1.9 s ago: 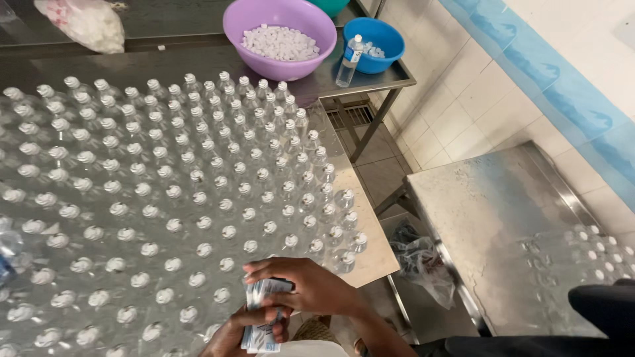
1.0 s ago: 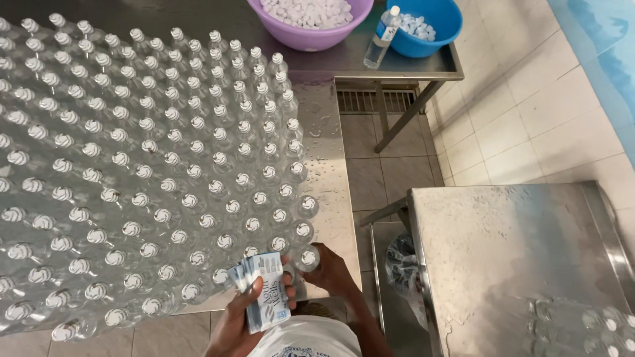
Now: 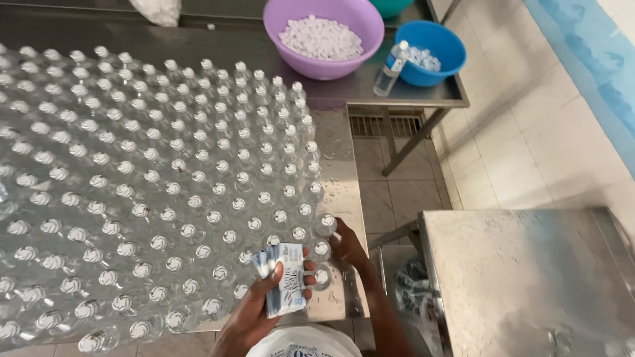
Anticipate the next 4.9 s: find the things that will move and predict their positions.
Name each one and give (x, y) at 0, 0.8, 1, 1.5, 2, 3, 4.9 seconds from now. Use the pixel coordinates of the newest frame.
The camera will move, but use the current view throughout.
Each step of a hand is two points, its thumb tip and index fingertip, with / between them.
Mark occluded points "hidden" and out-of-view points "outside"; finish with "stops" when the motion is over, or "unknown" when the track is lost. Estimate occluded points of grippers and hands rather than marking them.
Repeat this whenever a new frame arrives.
stack of blue and white labels: (282, 279) (324, 284) (324, 290) (316, 286) (293, 285) (289, 291) hidden
clear water bottle with white cap: (325, 225) (356, 212) (356, 212) (356, 212) (356, 212) (352, 217) (345, 86)
blue and white label sleeve: hidden hidden hidden (335, 269) (358, 206) (350, 220) (342, 91)
left hand: (281, 266)/(305, 252) (334, 274)/(345, 270) (334, 284)/(343, 278) (322, 272)/(340, 268) (297, 269)/(314, 261) (291, 275)/(306, 267) unknown
right hand: (321, 239)/(324, 218) (338, 275)/(338, 250) (341, 276)/(343, 260) (344, 253)/(348, 244) (368, 201)/(369, 193) (344, 231)/(357, 211) (324, 96)/(338, 82)

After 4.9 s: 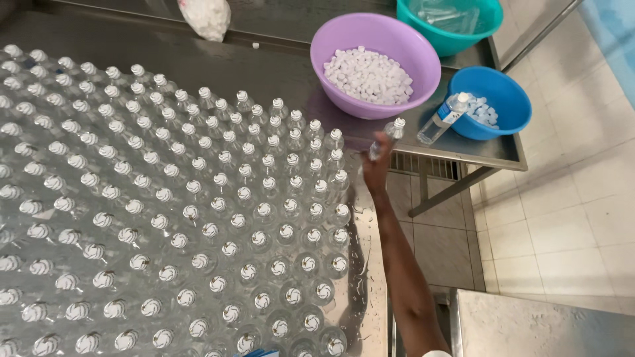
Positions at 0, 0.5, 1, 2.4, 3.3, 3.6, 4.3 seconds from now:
clear water bottle with white cap: (333, 142) (363, 163) (367, 259) (361, 259) stops
blue and white label sleeve: hidden hidden hidden outside (374, 266) (370, 266) (359, 267)
right hand: (360, 144)/(378, 130) (350, 157)/(358, 151) (358, 258)/(366, 237) (363, 322)/(358, 317) (390, 254)/(390, 244) (385, 255)/(384, 245) (349, 268)/(368, 247)

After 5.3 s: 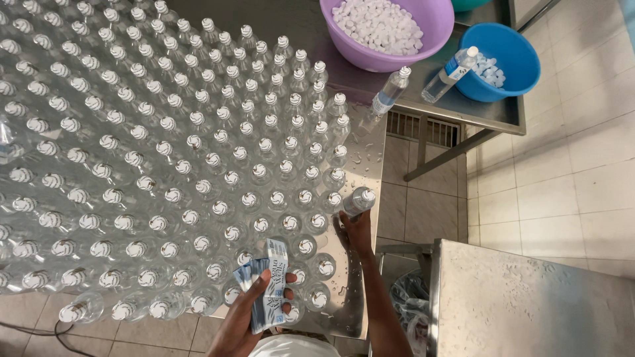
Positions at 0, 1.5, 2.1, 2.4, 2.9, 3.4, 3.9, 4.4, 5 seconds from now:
stack of blue and white labels: (264, 287) (262, 287) (301, 301) (310, 318) (297, 310) (278, 301) stops
clear water bottle with white cap: (358, 201) (389, 113) stops
clear water bottle with white cap: (340, 128) (347, 136) (355, 216) stops
blue and white label sleeve: (353, 205) (381, 122) stops
blue and white label sleeve: hidden hidden hidden (330, 295) (340, 255) (365, 200) (373, 202) (372, 209) (368, 200)
left hand: (265, 274)/(284, 269) (261, 283)/(290, 289) (304, 286)/(325, 279) (320, 305)/(336, 296) (302, 300)/(316, 291) (282, 287)/(303, 281) stops
right hand: (341, 212)/(355, 200) (335, 152)/(349, 129) (350, 237)/(379, 205) (331, 283)/(328, 256) (354, 241)/(356, 242) (381, 201)/(383, 194) (390, 195)/(385, 188) (381, 199)/(376, 190) (384, 194)/(382, 186)

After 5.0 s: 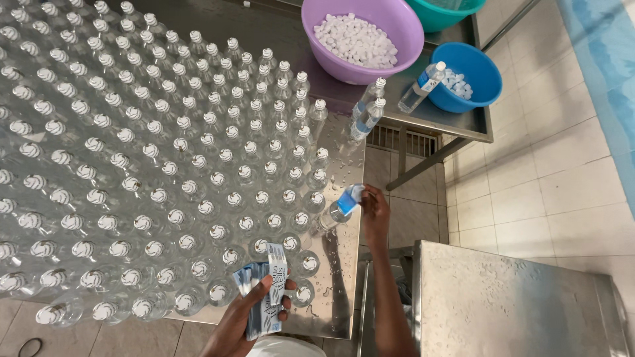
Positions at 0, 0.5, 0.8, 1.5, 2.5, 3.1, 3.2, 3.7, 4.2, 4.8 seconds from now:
stack of blue and white labels: (263, 293) (260, 293) (261, 294) (257, 296) (246, 297) (249, 292) (254, 294) (273, 294) (297, 311) (291, 303)
clear water bottle with white cap: (337, 212) (337, 212) (337, 213) (335, 215) (366, 153) (365, 139) stops
clear water bottle with white cap: (315, 201) (315, 201) (315, 201) (315, 201) (315, 201) (315, 201) (315, 204) (342, 217) stops
blue and white label sleeve: (349, 199) (339, 211) (337, 213) (333, 218) (362, 160) (359, 147) stops
blue and white label sleeve: hidden hidden hidden hidden hidden hidden hidden hidden (318, 288) (324, 272)
left hand: (266, 279)/(287, 273) (264, 280)/(285, 274) (266, 281)/(286, 275) (262, 284)/(281, 277) (250, 283)/(272, 276) (249, 280)/(273, 275) (256, 278)/(278, 275) (278, 282)/(298, 279) (306, 300)/(323, 299) (298, 288)/(314, 282)
right hand: (364, 194)/(362, 187) (353, 222)/(354, 206) (338, 220)/(350, 200) (324, 228)/(337, 209) (352, 158)/(382, 145) (314, 219)/(326, 196) (310, 221)/(320, 197) (330, 231)/(351, 214) (320, 286)/(315, 253) (341, 255)/(346, 249)

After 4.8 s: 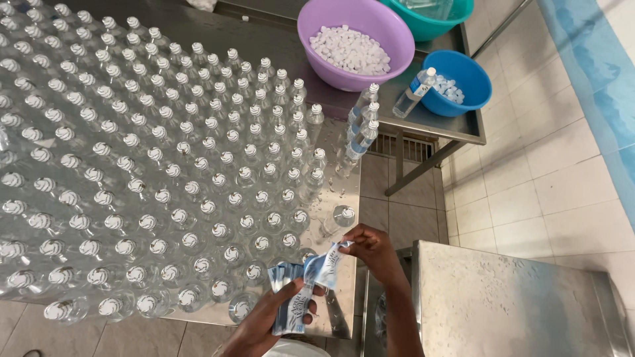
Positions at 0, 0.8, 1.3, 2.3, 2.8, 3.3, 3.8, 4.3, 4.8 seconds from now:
stack of blue and white labels: (293, 296) (295, 295) (293, 286) (284, 284) (280, 286) (277, 290) (276, 289) (273, 294) (275, 286)
clear water bottle with white cap: (342, 216) (342, 216) (342, 216) (338, 218) (339, 218) (338, 219) (338, 219) (361, 163) (359, 158)
blue and white label sleeve: (324, 266) (320, 281) (344, 235) (344, 212) (337, 220) (335, 222) (334, 223) (356, 168) (352, 166)
left hand: (300, 280)/(315, 276) (304, 282)/(313, 276) (299, 275)/(312, 272) (287, 276)/(300, 270) (283, 280)/(297, 278) (279, 283)/(292, 279) (278, 282)/(290, 279) (277, 287)/(294, 291) (281, 278)/(298, 278)
right hand: (340, 249)/(345, 243) (328, 262)/(328, 257) (359, 226)/(360, 221) (350, 225)/(362, 207) (334, 230)/(352, 199) (325, 233)/(336, 217) (323, 234)/(349, 209) (347, 170)/(371, 158) (300, 198)/(320, 177)

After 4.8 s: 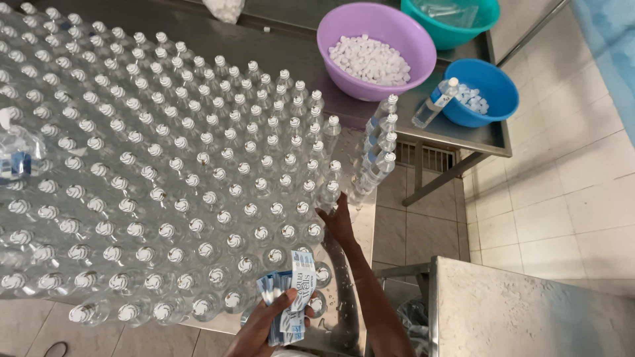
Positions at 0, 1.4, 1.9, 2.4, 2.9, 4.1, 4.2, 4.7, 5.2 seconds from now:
stack of blue and white labels: (288, 299) (279, 304) (275, 302) (274, 304) (275, 304) (274, 304) (275, 306) (275, 305) (288, 298)
clear water bottle with white cap: (328, 194) (341, 229) (341, 229) (343, 227) (346, 228) (375, 199) (379, 191) stops
clear water bottle with white cap: (331, 171) (331, 171) (331, 171) (331, 171) (331, 171) (331, 171) (331, 171) (331, 175) (343, 225)
blue and white label sleeve: hidden (356, 217) (351, 224) (347, 224) (344, 231) (371, 204) (374, 197) (367, 197) (367, 197)
left hand: (293, 292)/(310, 292) (289, 293)/(301, 287) (285, 291)/(295, 284) (284, 293)/(294, 281) (285, 294)/(296, 283) (283, 294)/(293, 283) (285, 295)/(294, 286) (283, 295)/(294, 285) (293, 286)/(311, 284)
right hand: (315, 209)/(336, 188) (362, 207)/(369, 203) (363, 226)/(365, 214) (347, 237)/(360, 216) (334, 241)/(353, 214) (361, 202)/(390, 191) (365, 196)/(393, 181) (321, 188)/(347, 172) (332, 245)/(353, 224)

